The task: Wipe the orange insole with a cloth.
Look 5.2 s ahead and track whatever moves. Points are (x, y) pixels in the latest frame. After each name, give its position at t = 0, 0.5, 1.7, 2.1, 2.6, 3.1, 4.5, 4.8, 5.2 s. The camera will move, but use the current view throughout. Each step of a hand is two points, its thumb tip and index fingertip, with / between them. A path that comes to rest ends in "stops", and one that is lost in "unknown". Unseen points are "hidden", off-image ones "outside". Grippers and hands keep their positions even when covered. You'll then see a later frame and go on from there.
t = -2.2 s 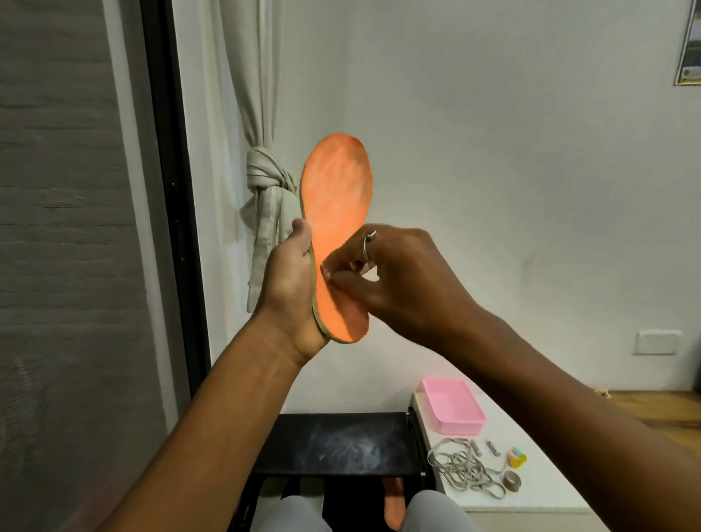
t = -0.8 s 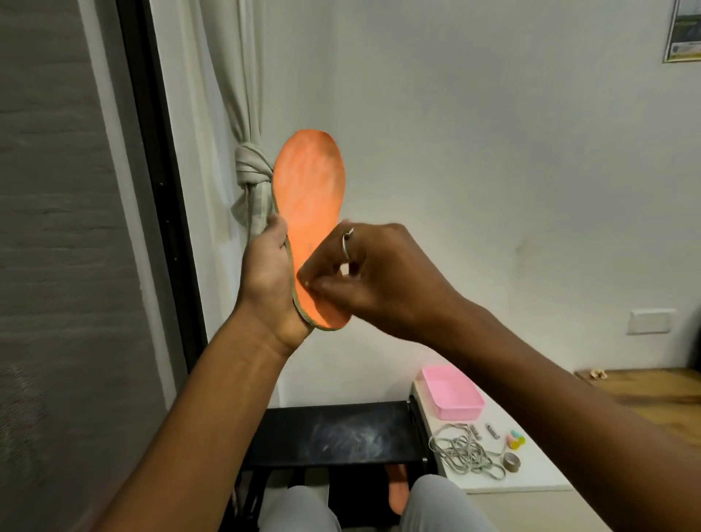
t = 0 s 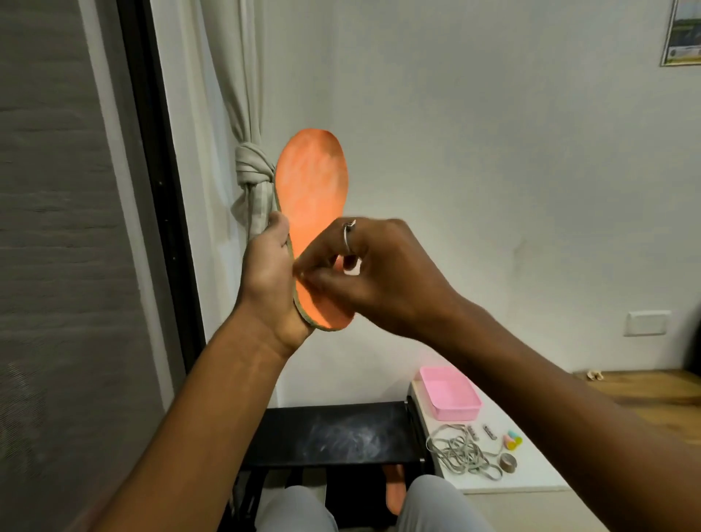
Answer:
orange insole: (313, 223) (308, 225) (306, 223) (310, 227) (314, 230) (315, 228) (355, 239) (365, 247) (371, 252)
small white cloth: (300, 290) (298, 295) (299, 311) (304, 308) (314, 304) (328, 288) hidden (354, 213) (367, 201)
left hand: (279, 212)/(338, 215) (275, 209)/(336, 218) (268, 208)/(333, 215) (273, 211)/(333, 214) (277, 213)/(339, 219) (280, 213)/(338, 212) (328, 226)/(383, 221) (340, 230)/(392, 232) (347, 233)/(400, 239)
right hand: (319, 272)/(304, 267) (321, 290)/(306, 289) (320, 304)/(311, 300) (322, 303)/(313, 299) (329, 305)/(320, 301) (342, 288)/(334, 283) (349, 240)/(343, 236) (367, 213)/(362, 213) (371, 204)/(381, 206)

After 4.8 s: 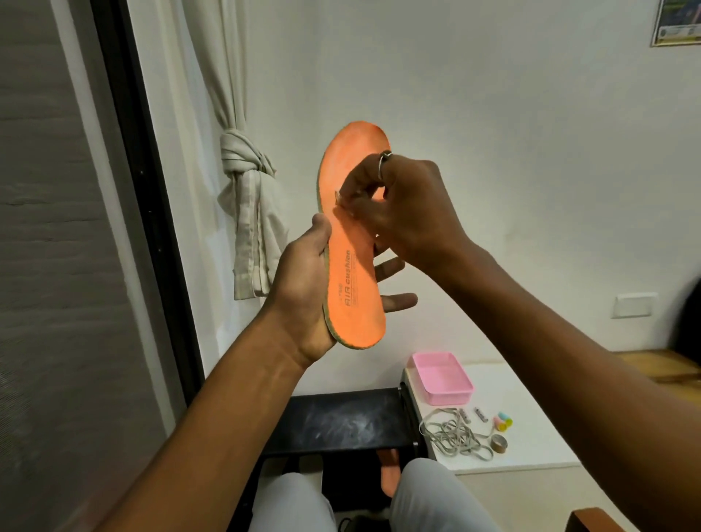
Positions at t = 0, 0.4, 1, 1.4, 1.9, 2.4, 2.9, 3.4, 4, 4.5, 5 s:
orange insole: (350, 234) (357, 238) (332, 242) (337, 258) (349, 268) (365, 278) (360, 276) (362, 277) (355, 277) (358, 275) (347, 264)
small white cloth: (338, 199) (352, 185) (310, 245) (317, 238) (338, 207) (349, 181) (337, 209) (353, 210) (357, 248) (360, 255) (356, 247)
left hand: (325, 216)/(378, 217) (332, 219)/(387, 224) (276, 195)/(354, 195) (289, 207)/(359, 212) (320, 209)/(382, 217) (341, 214)/(400, 227) (337, 211)/(398, 221) (336, 211)/(395, 224) (331, 210)/(393, 226) (330, 213)/(394, 229) (310, 209)/(375, 220)
right hand: (352, 198)/(346, 198) (355, 189)/(366, 190) (319, 253)/(329, 241) (320, 241)/(327, 235) (342, 207)/(345, 205) (349, 185)/(353, 189) (346, 216)/(348, 216) (357, 210)/(363, 212) (363, 255)/(367, 256) (366, 253)/(367, 254) (361, 251)/(362, 252)

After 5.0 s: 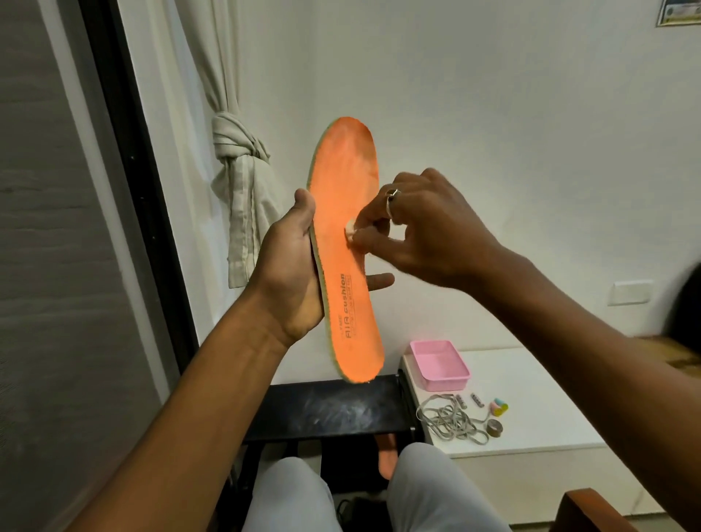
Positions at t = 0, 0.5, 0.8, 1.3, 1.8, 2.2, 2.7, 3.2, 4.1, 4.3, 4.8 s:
orange insole: (342, 249) (351, 261) (365, 270) (357, 262) (359, 261) (359, 258) (340, 296) (344, 303) stops
small white cloth: (350, 231) (331, 220) (360, 160) (331, 185) (355, 165) (346, 187) (320, 219) (339, 173) (339, 209) (357, 199) (354, 234)
left hand: (303, 191)/(370, 203) (320, 197)/(385, 205) (337, 200)/(397, 219) (332, 196)/(388, 212) (331, 197)/(388, 213) (329, 195)/(381, 199) (304, 191)/(376, 202) (320, 192)/(377, 200) (314, 192)/(384, 203) (320, 195)/(384, 206) (319, 193)/(393, 214)
right hand: (356, 235)/(357, 236) (340, 216)/(342, 218) (365, 164)/(367, 168) (338, 186)/(340, 192) (359, 165)/(364, 173) (351, 190)/(356, 194) (326, 218)/(328, 218) (345, 170)/(342, 174) (347, 209)/(346, 212) (362, 198)/(364, 202) (367, 232)/(363, 236)

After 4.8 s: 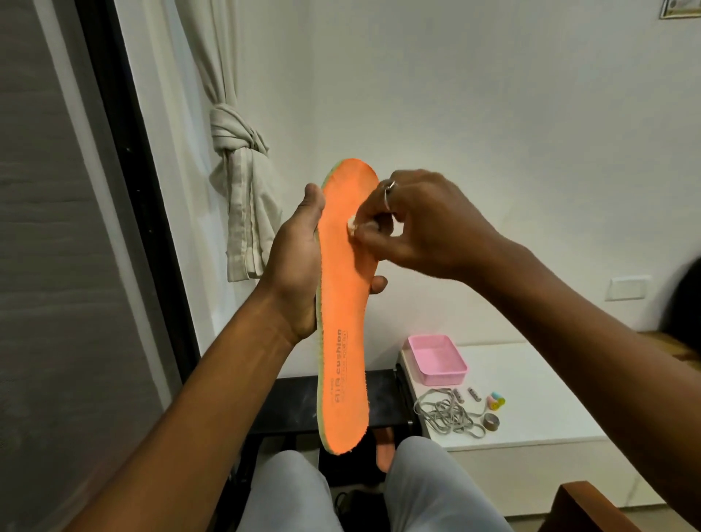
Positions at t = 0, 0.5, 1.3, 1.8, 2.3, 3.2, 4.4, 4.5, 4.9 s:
small white cloth: (352, 227) (359, 244) (361, 182) (335, 182) (344, 181) (347, 241) (335, 197) (340, 179) (366, 160)
right hand: (365, 225)/(361, 229) (373, 241)/(371, 243) (368, 180)/(370, 177) (347, 185)/(347, 180) (355, 181)/(356, 179) (361, 238)/(359, 236) (343, 200)/(347, 195) (347, 185)/(353, 184) (370, 163)/(373, 162)

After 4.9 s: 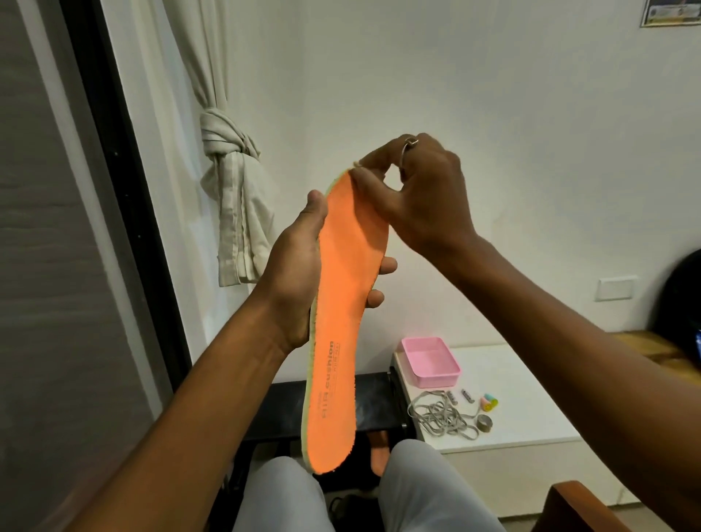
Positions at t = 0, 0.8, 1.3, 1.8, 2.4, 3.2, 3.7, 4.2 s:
orange insole: (338, 314) (335, 312) (336, 315) (338, 314) (331, 309) (338, 282) (329, 278) (340, 274)
small white cloth: (356, 166) (345, 229) (323, 214) (349, 179) (336, 267) (352, 214) (310, 247) (323, 206)
left hand: (321, 193)/(376, 207) (315, 192)/(380, 213) (310, 191)/(381, 201) (312, 191)/(378, 205) (303, 190)/(371, 215) (344, 208)/(373, 215) (295, 209)/(355, 222) (305, 210)/(360, 216)
right hand: (361, 169)/(364, 168) (354, 229)/(358, 234) (329, 217)/(329, 215) (357, 180)/(362, 179) (351, 266)/(349, 266) (361, 213)/(359, 217) (317, 248)/(317, 241) (327, 207)/(328, 209)

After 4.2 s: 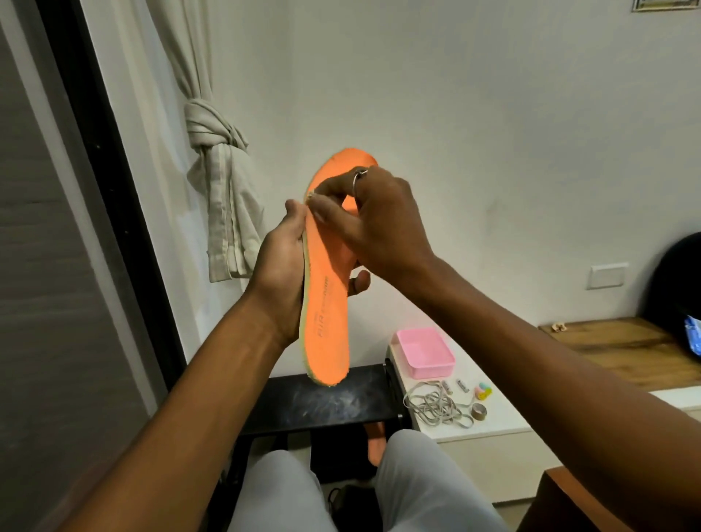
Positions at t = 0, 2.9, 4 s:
orange insole: (330, 265) (287, 265) (331, 445)
small white cloth: (311, 196) (303, 317) (332, 361)
left hand: (292, 201)/(349, 206) (264, 242)/(291, 247) (322, 434)/(315, 443)
right hand: (315, 197)/(316, 199) (308, 317)/(311, 319) (333, 357)/(332, 365)

